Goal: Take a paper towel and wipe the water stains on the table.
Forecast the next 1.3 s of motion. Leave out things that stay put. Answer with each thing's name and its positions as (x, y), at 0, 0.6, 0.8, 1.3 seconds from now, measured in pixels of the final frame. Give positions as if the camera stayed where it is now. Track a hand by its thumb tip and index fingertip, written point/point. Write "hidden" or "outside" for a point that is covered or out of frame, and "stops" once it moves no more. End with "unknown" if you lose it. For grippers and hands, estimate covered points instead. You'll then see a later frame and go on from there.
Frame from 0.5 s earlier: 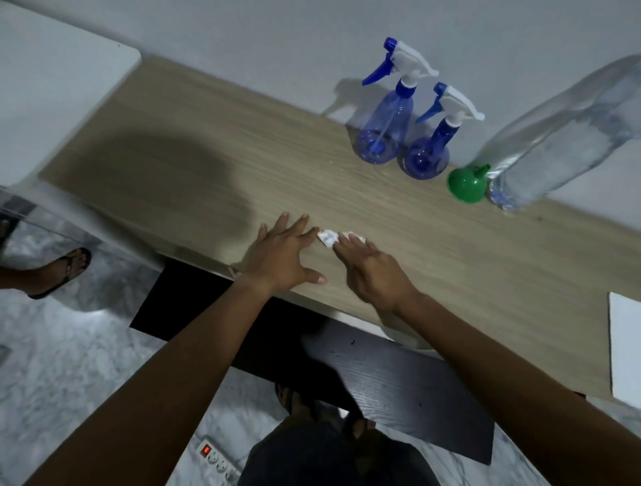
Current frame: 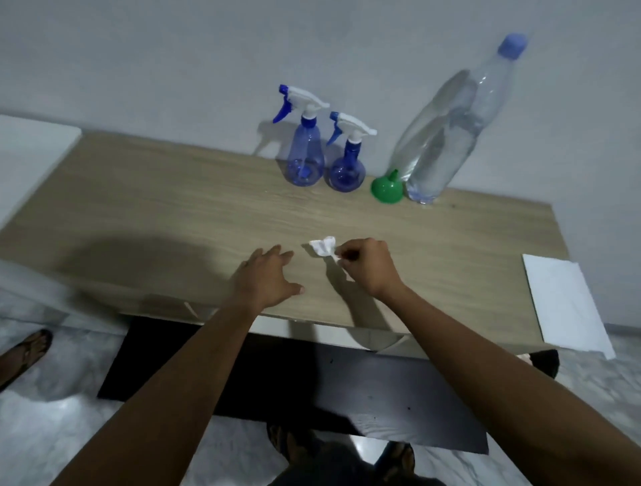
crumpled white paper towel: (324, 246) (617, 280) outside (640, 305)
left hand: (305, 289)/(290, 249) (590, 325)/(570, 285) (633, 329)/(611, 289) (602, 317)/(584, 273)
right hand: (344, 264)/(337, 261) (637, 303)/(632, 297) outside outside

